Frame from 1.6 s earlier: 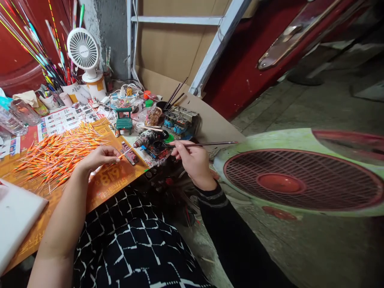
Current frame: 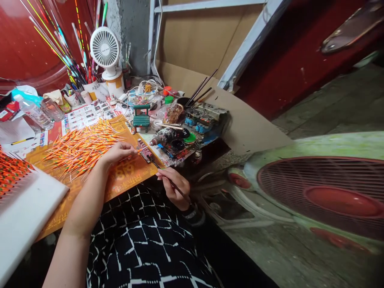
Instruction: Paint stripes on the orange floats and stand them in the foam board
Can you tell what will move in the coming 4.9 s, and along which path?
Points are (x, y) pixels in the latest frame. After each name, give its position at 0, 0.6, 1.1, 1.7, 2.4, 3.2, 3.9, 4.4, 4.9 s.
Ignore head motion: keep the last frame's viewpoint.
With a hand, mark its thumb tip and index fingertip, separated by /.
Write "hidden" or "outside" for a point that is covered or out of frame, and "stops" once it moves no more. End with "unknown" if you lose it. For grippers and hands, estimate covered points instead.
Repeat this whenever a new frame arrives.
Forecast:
thin dark paintbrush: (172, 183) (159, 180) (158, 179) (158, 178) (144, 187) (143, 187) (138, 189) (138, 190) (145, 183)
right hand: (163, 178)/(156, 171) (152, 174)/(145, 168) (152, 174)/(145, 168) (152, 174)/(146, 168) (141, 186)/(136, 177) (140, 185)/(135, 174) (135, 189)/(129, 179) (136, 189)/(129, 179) (144, 186)/(139, 177)

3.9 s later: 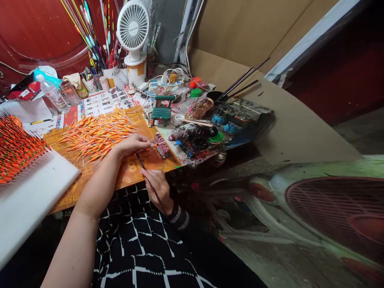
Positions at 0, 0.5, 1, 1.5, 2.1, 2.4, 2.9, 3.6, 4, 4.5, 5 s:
thin dark paintbrush: (150, 182) (150, 182) (158, 177) (178, 156) (145, 183) (145, 183) (144, 182) (147, 182) (155, 177) (157, 174) (154, 173)
orange fishing float: (154, 144) (155, 146) (154, 145) (153, 150) (123, 166) (50, 181) (4, 197) (1, 198) hidden hidden hidden
left hand: (157, 147)/(149, 152) (157, 148)/(147, 151) (157, 146)/(147, 150) (151, 153)/(144, 155) (131, 174)/(129, 173) (56, 186)/(57, 187) (13, 196)/(17, 194) (11, 197)/(15, 194) (84, 169)/(85, 170) (71, 182)/(74, 187) (15, 200)/(19, 196)
right hand: (147, 181)/(142, 170) (147, 181)/(142, 170) (157, 179)/(154, 169) (170, 151)/(166, 143) (132, 175)/(129, 173) (134, 178)/(131, 172) (135, 179)/(132, 175) (138, 179)/(134, 173) (151, 176)/(144, 169) (156, 181)/(151, 175) (153, 181)/(152, 180)

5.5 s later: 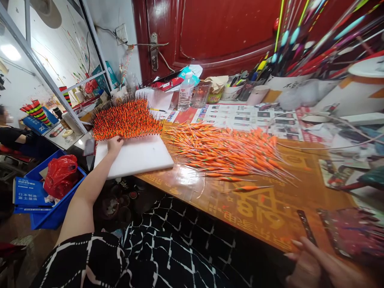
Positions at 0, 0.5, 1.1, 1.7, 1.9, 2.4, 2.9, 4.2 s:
thin dark paintbrush: (313, 240) (313, 242) (333, 261) hidden hidden hidden hidden hidden
orange fishing float: hidden hidden hidden hidden (337, 177) (371, 193) (363, 204) (359, 203)
left hand: (122, 141)/(123, 140) (123, 143)/(125, 142) (164, 149)/(162, 151) (268, 172)/(266, 172) (330, 182)/(320, 178) (362, 204)/(336, 194) (350, 211)/(339, 203) (348, 205)/(322, 200)
right hand: (297, 247)/(288, 242) (299, 248)/(298, 231) (313, 248)/(307, 229) unknown

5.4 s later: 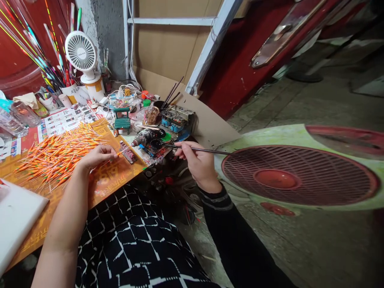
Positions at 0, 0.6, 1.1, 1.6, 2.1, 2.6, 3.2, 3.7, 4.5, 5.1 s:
thin dark paintbrush: (202, 150) (204, 162) (167, 182) (148, 180) (143, 180) (142, 179) (140, 180) (128, 188) (128, 190) (124, 193)
right hand: (182, 144)/(175, 144) (183, 153)/(176, 152) (156, 176)/(148, 172) (140, 174)/(134, 171) (136, 175)/(129, 170) (135, 174)/(128, 169) (134, 178)/(128, 173) (125, 187)/(118, 179) (124, 187)/(118, 178) (120, 190)/(113, 182)

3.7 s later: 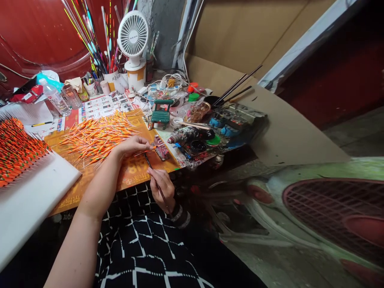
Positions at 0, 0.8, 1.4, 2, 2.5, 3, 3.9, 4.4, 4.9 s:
thin dark paintbrush: (156, 181) (157, 182) (151, 184) (150, 182) (156, 182) (156, 182) (152, 184) (175, 161) (158, 174)
orange fishing float: (152, 147) (153, 147) (153, 147) (153, 147) (153, 147) (153, 147) (153, 147) (149, 151) (137, 159)
left hand: (155, 149)/(148, 153) (155, 149)/(147, 153) (155, 149)/(149, 153) (156, 150)/(149, 153) (156, 149)/(147, 153) (155, 149)/(148, 153) (156, 149)/(148, 153) (149, 152)/(144, 155) (138, 162)/(137, 162)
right hand: (153, 179)/(148, 169) (151, 178)/(149, 168) (147, 181)/(142, 170) (147, 181)/(141, 171) (152, 179)/(148, 169) (151, 179)/(148, 168) (148, 182)/(142, 172) (170, 156)/(165, 146) (145, 165)/(142, 165)

